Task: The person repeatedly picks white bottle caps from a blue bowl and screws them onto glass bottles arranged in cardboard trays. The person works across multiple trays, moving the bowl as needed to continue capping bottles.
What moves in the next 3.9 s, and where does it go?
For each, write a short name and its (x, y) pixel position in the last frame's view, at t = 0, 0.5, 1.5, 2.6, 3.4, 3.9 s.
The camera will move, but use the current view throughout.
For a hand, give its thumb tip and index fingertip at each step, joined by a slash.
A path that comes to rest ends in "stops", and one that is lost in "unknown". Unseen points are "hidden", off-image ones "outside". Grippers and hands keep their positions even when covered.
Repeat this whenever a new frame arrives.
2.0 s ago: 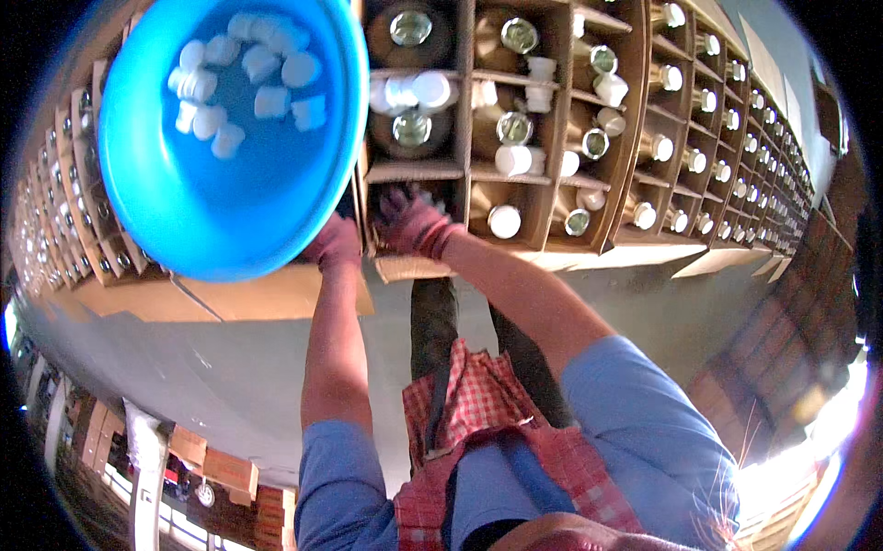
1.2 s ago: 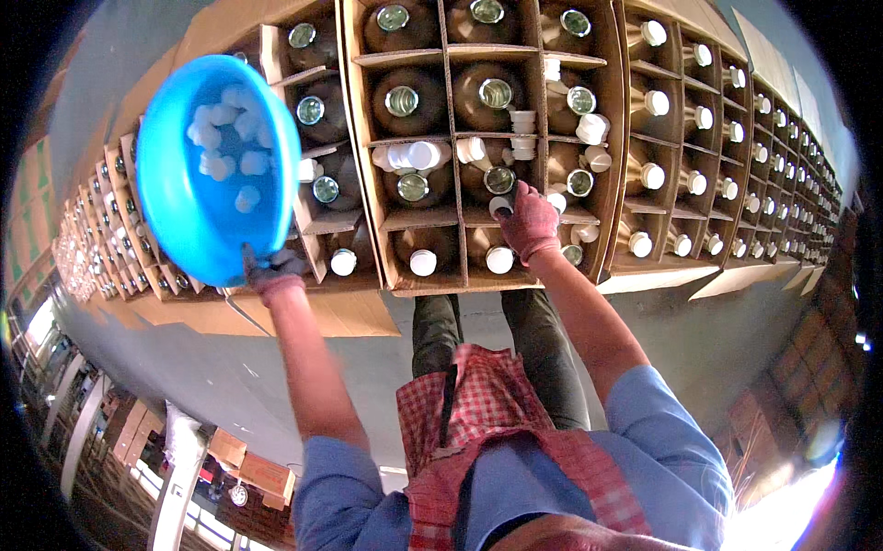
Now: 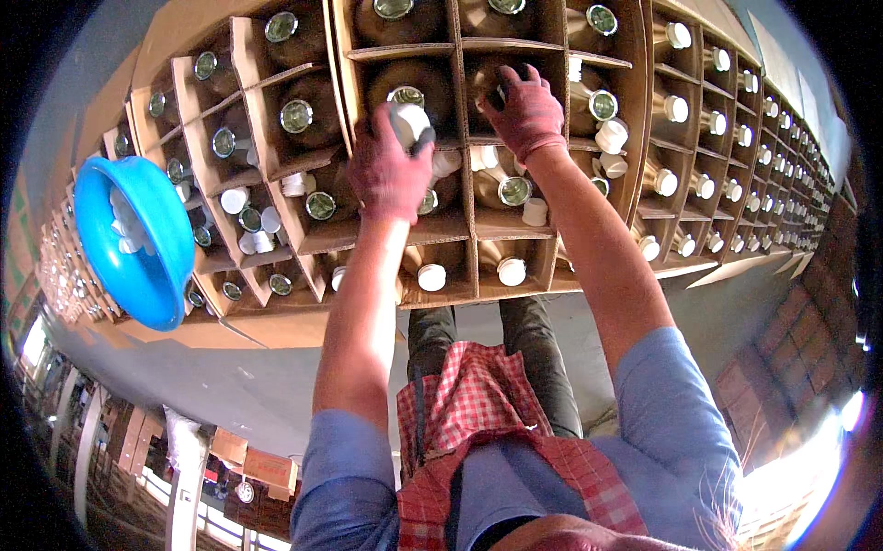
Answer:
white bottle cap: (514, 153) (496, 92) hidden (514, 93) stops
white bottle cap: (410, 124) (404, 99) stops
left hand: (430, 138)/(391, 106) (422, 117)/(385, 66) (311, 110)/(277, 97) (415, 180)/(415, 151) (419, 181)/(411, 165) (293, 290)/(271, 268)
right hand: (482, 102)/(503, 69) (486, 120)/(502, 82) (371, 14)/outside (456, 174)/(444, 156) (386, 102)/(379, 59) (271, 29)/(281, 6)

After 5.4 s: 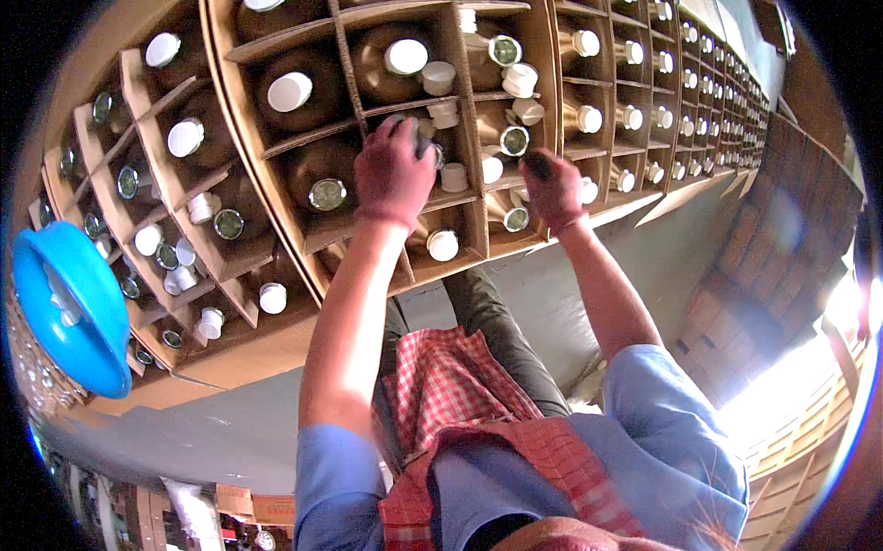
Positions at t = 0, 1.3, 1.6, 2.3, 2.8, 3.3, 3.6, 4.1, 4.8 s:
white bottle cap: (421, 131) (316, 200) (332, 191) hidden hidden hidden hidden (325, 189) (325, 189)
white bottle cap: (439, 77) (439, 77) (439, 77) (439, 77) (439, 77) (439, 77) (439, 77) (424, 78) (431, 40)
left hand: (425, 143)/(411, 120) (330, 218)/(297, 199) (354, 204)/(308, 174) (336, 192)/(314, 165) (336, 189)/(315, 164) (346, 200)/(320, 175) (339, 191)/(315, 166) (439, 111)/(424, 84) (428, 67)/(418, 32)
right hand: (523, 166)/(526, 161) outside outside outside outside outside outside (508, 76)/(517, 46) (476, 46)/(484, 31)

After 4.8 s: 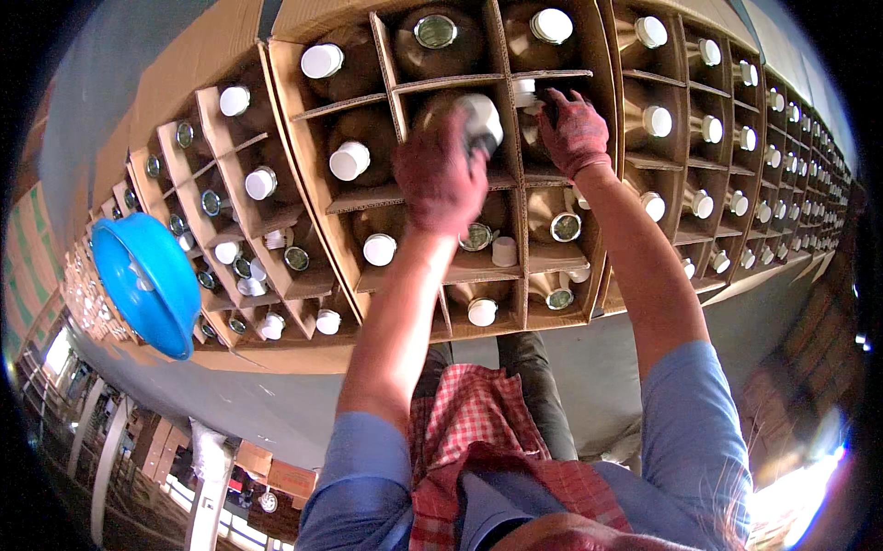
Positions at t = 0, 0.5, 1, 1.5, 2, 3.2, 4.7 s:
white bottle cap: (477, 120) (461, 87) (445, 56) (428, 27) stops
white bottle cap: (504, 251) (504, 251) (504, 251) (504, 251) (502, 244) (478, 233) (470, 232)
white bottle cap: hidden hidden (596, 192) (580, 187) hidden (562, 221) (563, 219)
white bottle cap: (579, 274) (579, 274) (579, 274) (579, 274) (579, 274) hidden (568, 289)
white bottle cap: (523, 92) (523, 92) (523, 92) (523, 92) (523, 92) (523, 92) (530, 139)
left hand: (476, 147)/(464, 110) (463, 40)/outside (431, 24)/outside (498, 250)/(493, 224) (498, 263)/(485, 250) (476, 221)/(466, 206) (513, 152)/(518, 98)
right hand: (538, 110)/(549, 91) (527, 111)/(542, 95) (601, 188)/(608, 164) (574, 226)/(572, 198) (584, 202)/(573, 184) (564, 238)/(582, 211) (545, 298)/(576, 289)

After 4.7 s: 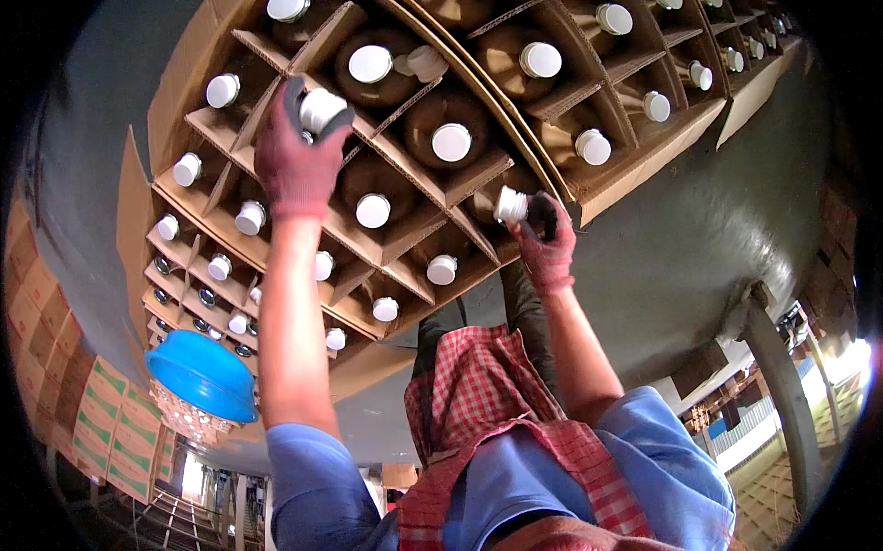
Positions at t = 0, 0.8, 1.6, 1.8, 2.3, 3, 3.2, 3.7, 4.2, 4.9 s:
white bottle cap: (512, 205) hidden (496, 226) (496, 226) (496, 226) (496, 226) (496, 226) hidden hidden hidden
white bottle cap: (323, 110) (385, 296) (297, 346) (319, 345) (358, 376) (407, 427) (379, 429) (336, 431) (284, 417) hidden
white bottle cap: (426, 62) (426, 62) (419, 62) (415, 62) (446, 28) (358, 315) (287, 320) (227, 340) (247, 364) (214, 286)
left hand: (344, 122)/(303, 83) (405, 309)/(374, 280) (315, 335)/(293, 336) (336, 335)/(315, 333) (370, 370)/(351, 367) (403, 417)/(401, 413) (379, 425)/(377, 419) (339, 426)/(334, 418) (296, 411)/(280, 406) (325, 354)/(298, 342)
right hand: (509, 223)/(538, 196) (523, 180)/(536, 170) (418, 62)/(463, 24) (421, 58)/(452, 27) (433, 34)/(481, 34) (367, 300)/(361, 283) (298, 307)/(293, 299) (222, 328)/(221, 316) (247, 358)/(247, 346) (222, 286)/(211, 263)

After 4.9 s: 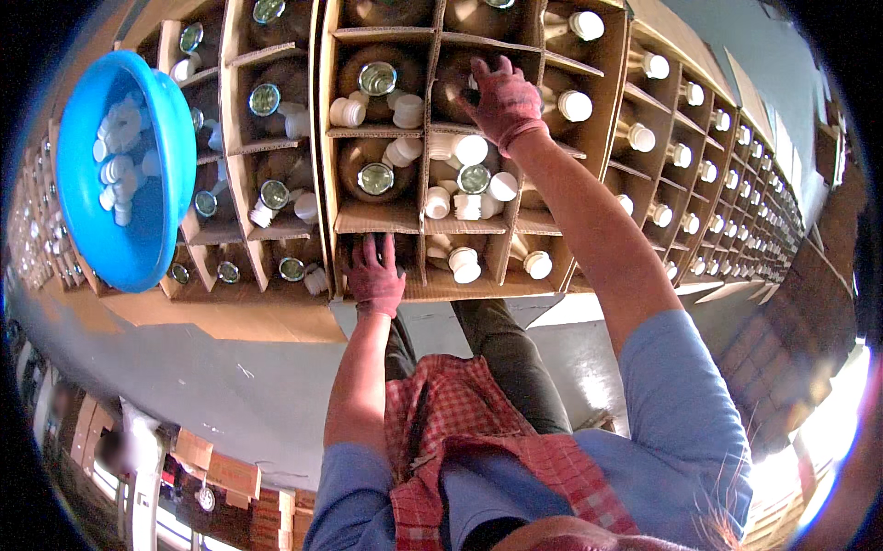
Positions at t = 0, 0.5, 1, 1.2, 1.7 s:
white bottle cap: (437, 202) (437, 202) (423, 179) (414, 166) (284, 1)
white bottle cap: (469, 149) (469, 149) (456, 148) (458, 106) hidden
left hand: (403, 273)/(385, 234) (415, 249)/(403, 224) (472, 210)/(462, 184) (431, 167)/(401, 118) (294, 8)/outside
right hand: (456, 92)/(479, 65) (492, 117)/(516, 97) (457, 157)/(486, 148) (461, 115)/(495, 86) outside

